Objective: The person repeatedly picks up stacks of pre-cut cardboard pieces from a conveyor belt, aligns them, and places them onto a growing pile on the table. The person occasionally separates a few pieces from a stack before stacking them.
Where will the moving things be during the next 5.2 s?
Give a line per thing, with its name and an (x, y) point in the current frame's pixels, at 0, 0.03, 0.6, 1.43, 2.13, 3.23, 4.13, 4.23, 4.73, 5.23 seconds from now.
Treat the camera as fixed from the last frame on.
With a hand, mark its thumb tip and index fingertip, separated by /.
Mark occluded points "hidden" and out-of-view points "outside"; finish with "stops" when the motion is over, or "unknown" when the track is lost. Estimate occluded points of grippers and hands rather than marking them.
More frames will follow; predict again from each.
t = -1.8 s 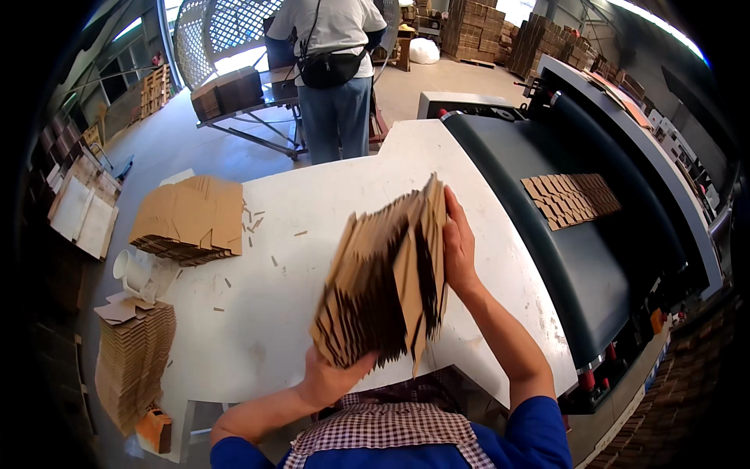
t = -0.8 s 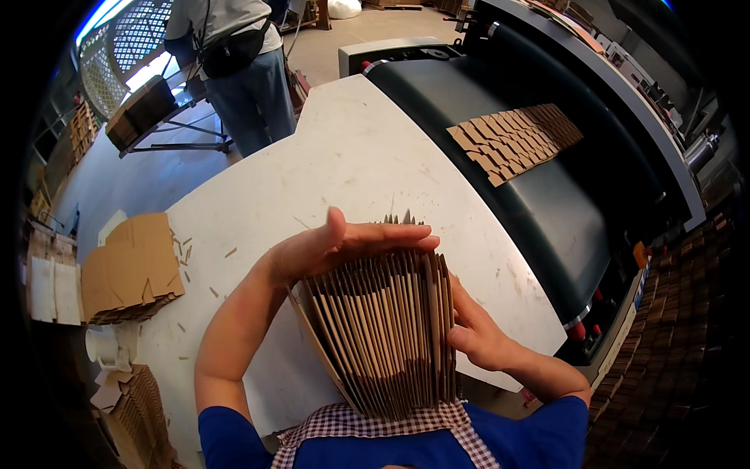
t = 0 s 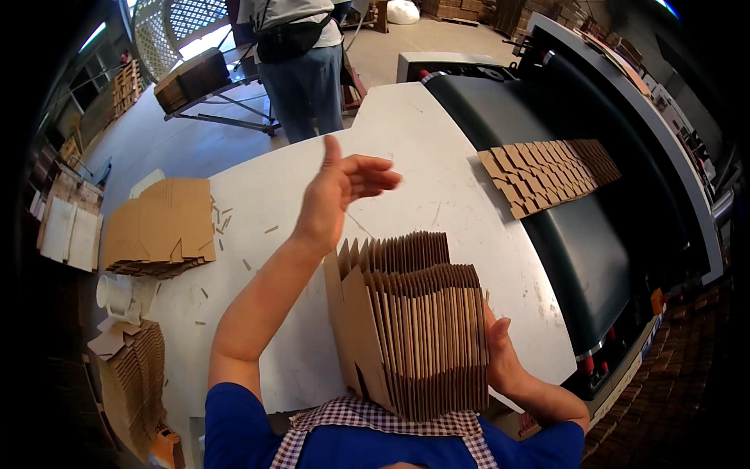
stack of brown die-cut cardboard pieces: (410, 326) (410, 327) (347, 270) (161, 220) (185, 201) stops
left hand: (325, 141)/(385, 171) (304, 142)/(362, 165) (308, 294)/(303, 259) (130, 229)/(127, 222) (306, 283)/(312, 268) (425, 360)/(435, 344) (430, 363)/(435, 345) stops
right hand: (494, 320)/(464, 287) (494, 319)/(464, 288) (401, 271)/(383, 270) (215, 212)/(229, 191) (297, 249)/(297, 228) (431, 351)/(425, 346) stops

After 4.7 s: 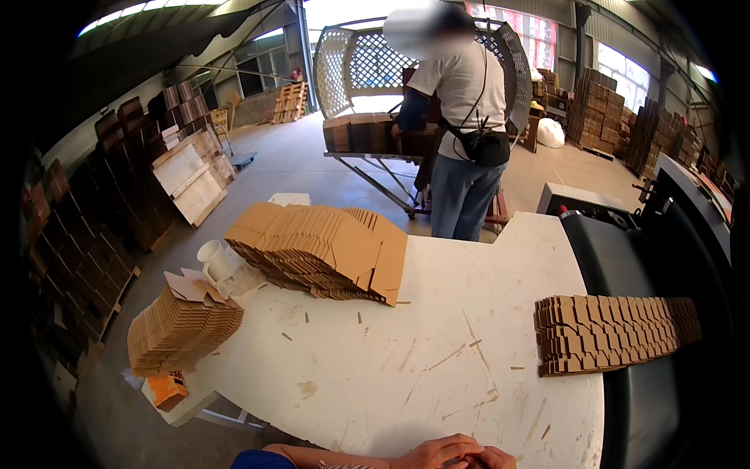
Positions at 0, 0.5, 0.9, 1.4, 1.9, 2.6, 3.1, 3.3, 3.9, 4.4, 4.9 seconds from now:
left hand: (464, 465)/(480, 451) (464, 465)/(480, 451) (466, 466)/(482, 452) (463, 465)/(479, 450) (501, 387)/(506, 377) (538, 316)/(527, 316) (580, 335)/(572, 324) stops

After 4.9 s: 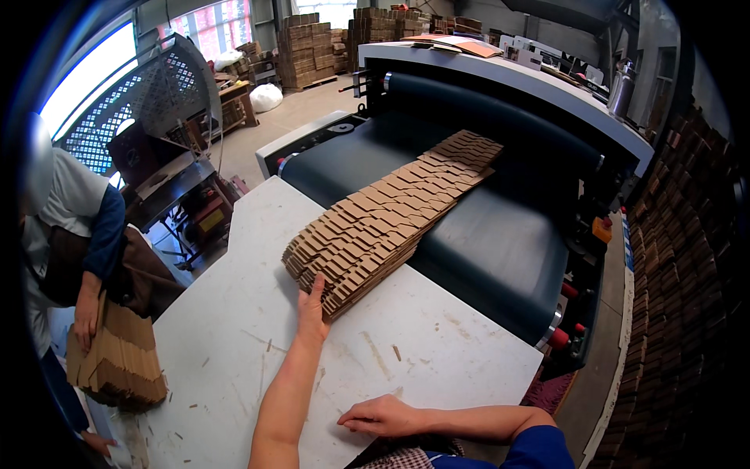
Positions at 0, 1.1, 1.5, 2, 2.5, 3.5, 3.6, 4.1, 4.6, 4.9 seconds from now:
stack of brown die-cut cardboard pieces: (375, 230) (374, 248) (316, 329) (330, 316) (320, 363) (368, 412) (384, 407) (395, 392) (340, 388) (341, 380)
left hand: (323, 276)/(319, 267) (336, 290)/(337, 277) (241, 408)/(243, 383) (275, 367)/(281, 350) outside/(297, 441) (289, 320)/(382, 332) (330, 311)/(389, 326) (257, 360)/(259, 349) (316, 444)/(270, 400) (344, 394)/(314, 361)
right hand: (350, 427)/(342, 422) (400, 202)/(425, 192) (351, 258)/(364, 243) (325, 251)/(363, 242) (304, 320)/(295, 295) (381, 371)/(374, 342) (390, 368)/(378, 347) (424, 349)/(403, 342) (389, 315)/(342, 353) (382, 322)/(364, 335)

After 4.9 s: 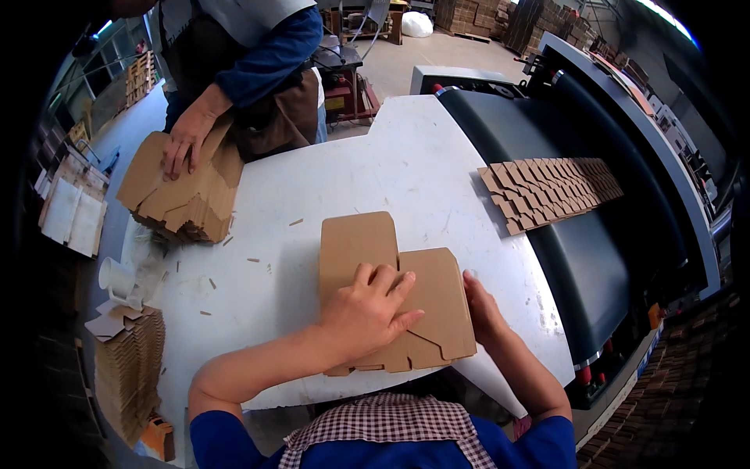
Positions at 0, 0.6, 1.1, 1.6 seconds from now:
stack of brown die-cut cardboard pieces: (393, 299) (417, 285) (441, 278) (457, 280)
left hand: (417, 313)/(410, 276) (445, 318)/(454, 264) (482, 326)/(472, 274) (497, 312)/(487, 248)
right hand: (463, 273)/(440, 274) (354, 334)/(360, 308) (420, 266)/(413, 256) (521, 264)/(503, 285)

